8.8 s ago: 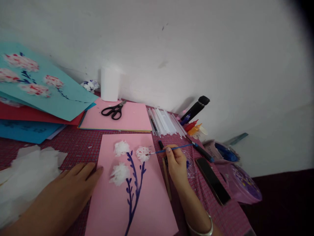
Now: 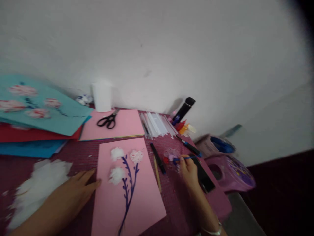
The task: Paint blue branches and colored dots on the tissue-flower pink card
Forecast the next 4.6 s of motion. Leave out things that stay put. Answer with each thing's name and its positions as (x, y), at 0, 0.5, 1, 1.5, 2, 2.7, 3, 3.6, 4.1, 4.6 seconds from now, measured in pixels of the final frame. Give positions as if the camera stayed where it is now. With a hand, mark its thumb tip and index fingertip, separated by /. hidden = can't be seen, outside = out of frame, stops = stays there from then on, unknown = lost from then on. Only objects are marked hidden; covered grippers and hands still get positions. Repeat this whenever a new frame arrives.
thin blue paintbrush: (184, 158) (136, 139) (126, 140) (127, 140) (132, 138) (131, 138) (135, 136) (134, 138) stops
left hand: (81, 191)/(99, 184) (89, 188)/(99, 186) (89, 189)/(101, 185) stops
right hand: (181, 157)/(179, 159) (133, 138)/(130, 141) (123, 141)/(121, 143) (125, 141)/(123, 143) (128, 139)/(125, 142) (130, 137)/(128, 141) (133, 136)/(131, 140) (130, 139)/(128, 142) stops

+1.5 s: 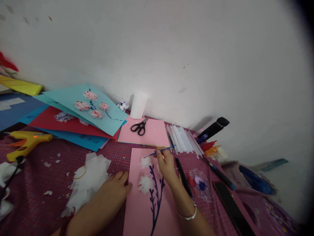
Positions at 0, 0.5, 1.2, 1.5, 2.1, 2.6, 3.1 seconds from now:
thin blue paintbrush: (159, 151) (164, 150) (164, 150) (167, 148) (166, 150) stops
right hand: (158, 151)/(154, 152) (160, 150)/(157, 151) (163, 148)/(160, 152) (165, 147)/(162, 151) (162, 150)/(159, 153) stops

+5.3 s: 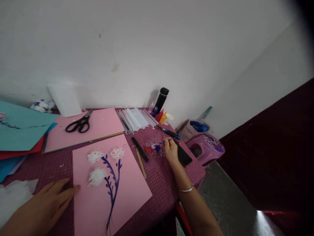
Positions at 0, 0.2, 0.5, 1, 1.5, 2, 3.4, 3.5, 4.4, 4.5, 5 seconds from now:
thin blue paintbrush: (166, 141) (165, 140) (162, 140) (159, 142) (159, 142) (162, 140) (105, 147) stops
right hand: (165, 140)/(164, 142) (164, 140)/(162, 142) (162, 140)/(160, 142) (157, 142)/(156, 144) (158, 141)/(157, 144) (164, 136)/(162, 140) (102, 149)/(100, 153) (103, 148)/(102, 151) stops

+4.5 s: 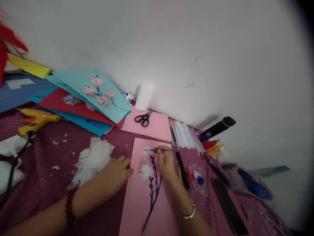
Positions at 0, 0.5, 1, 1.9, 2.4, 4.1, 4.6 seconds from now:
thin blue paintbrush: (161, 150) (163, 150) (168, 149) (168, 148) (161, 150) (212, 174) (191, 152)
left hand: (125, 174)/(128, 176) (125, 174)/(129, 176) (125, 175)/(128, 177) (126, 174)/(129, 177) (125, 174)/(128, 176) (119, 172)/(125, 175) (122, 176)/(126, 180)
right hand: (160, 150)/(156, 149) (162, 149)/(158, 150) (163, 148)/(158, 148) (165, 147)/(161, 147) (159, 150)/(154, 151) (210, 173)/(205, 177) (191, 151)/(184, 153)

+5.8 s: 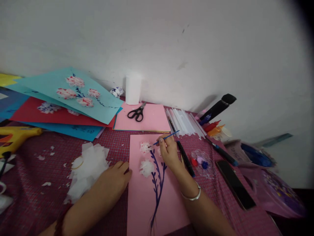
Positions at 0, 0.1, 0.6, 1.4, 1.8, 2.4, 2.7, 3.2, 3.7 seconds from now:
thin blue paintbrush: (164, 138) (163, 139) (166, 138) (165, 136) (167, 136) (162, 139) (160, 140) (154, 144) (182, 153)
right hand: (161, 139)/(158, 143) (161, 139)/(158, 144) (163, 139)/(159, 142) (161, 136)/(158, 139) (163, 136)/(159, 139) (158, 140)/(154, 143) (156, 140)/(153, 144) (151, 144)/(148, 147) (181, 151)/(176, 153)

